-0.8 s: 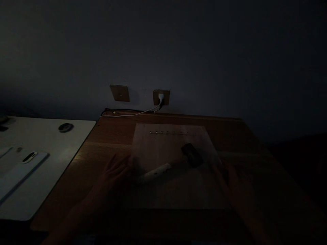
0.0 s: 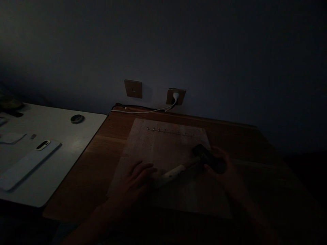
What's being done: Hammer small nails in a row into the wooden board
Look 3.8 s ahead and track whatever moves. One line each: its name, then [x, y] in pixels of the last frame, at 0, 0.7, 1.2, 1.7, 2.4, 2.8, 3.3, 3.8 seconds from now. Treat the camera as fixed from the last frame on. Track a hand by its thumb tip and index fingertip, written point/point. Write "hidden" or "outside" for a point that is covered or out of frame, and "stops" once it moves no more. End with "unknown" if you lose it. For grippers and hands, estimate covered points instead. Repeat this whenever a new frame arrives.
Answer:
left hand: [149, 185]/[154, 183] [152, 129]/[153, 124] [145, 130]/[148, 129] [145, 128]/[146, 131] [151, 126]/[153, 127] [152, 128]/[156, 128] [153, 129]/[158, 132] [153, 128]/[154, 131]
right hand: [204, 162]/[211, 148] [199, 126]/[197, 128] [195, 130]/[195, 134] [193, 134]/[197, 140] [192, 134]/[190, 134] [190, 134]/[186, 134] [185, 134]/[182, 136] [184, 132]/[180, 134]

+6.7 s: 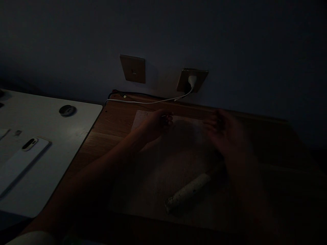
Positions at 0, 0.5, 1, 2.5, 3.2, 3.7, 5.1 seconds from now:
left hand: [169, 112]/[171, 115] [172, 128]/[177, 125] [173, 119]/[171, 125] [174, 113]/[176, 119] unknown
right hand: [215, 107]/[216, 114] [189, 129]/[191, 133] [195, 117]/[198, 124] [187, 124]/[185, 125] [180, 133]/[174, 132] [196, 124]/[196, 114] [199, 126]/[194, 118]

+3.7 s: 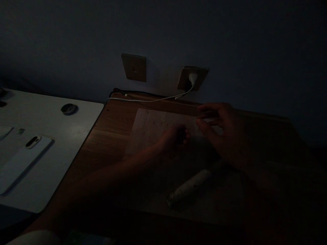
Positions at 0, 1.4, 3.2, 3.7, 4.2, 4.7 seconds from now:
square wooden board: [177, 161] [177, 161] [180, 165] [178, 165] [150, 160] [127, 152]
left hand: [184, 125]/[186, 131] [182, 148]/[183, 154] [121, 176]/[125, 162] [122, 175]/[125, 163] [83, 161]/[86, 159] [62, 149]/[65, 150]
right hand: [197, 120]/[196, 110] [200, 121]/[195, 114] [240, 194]/[238, 188] [240, 192]/[235, 185] [207, 190]/[204, 179] [174, 182]/[173, 176]

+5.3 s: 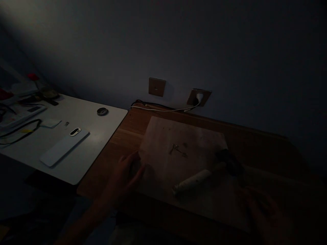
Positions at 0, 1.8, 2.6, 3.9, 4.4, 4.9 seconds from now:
black-headed mallet with pale grip: [212, 171] [242, 192] [243, 184] [246, 185] [248, 186] [243, 172]
square wooden board: [186, 165] [194, 169] stops
left hand: [143, 165]/[143, 155] [160, 163]/[163, 161] [190, 160]/[192, 161] [214, 144]/[218, 144] [216, 145]/[219, 144] [216, 147]/[223, 139]
right hand: [247, 190]/[243, 192] [235, 177]/[225, 181] [237, 174]/[231, 169] [243, 174]/[237, 179] [244, 174]/[237, 177] [242, 164]/[234, 158]

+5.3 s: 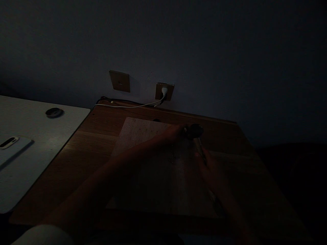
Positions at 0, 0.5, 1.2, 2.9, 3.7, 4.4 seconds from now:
black-headed mallet with pale grip: [203, 157] [207, 167] [206, 167] hidden [195, 161] [196, 169]
left hand: [184, 137]/[189, 130] [172, 147]/[172, 145] [176, 134]/[179, 134] [175, 135]/[181, 130] [168, 142]/[173, 136] [168, 136]/[172, 137]
right hand: [196, 152]/[195, 146] [200, 159]/[198, 155] [200, 159]/[198, 156] unknown

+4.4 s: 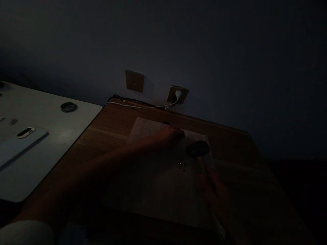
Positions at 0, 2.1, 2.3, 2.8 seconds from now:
left hand: [177, 139]/[181, 141] [180, 159]/[178, 158] [176, 153]/[177, 154] [179, 156]/[181, 159]

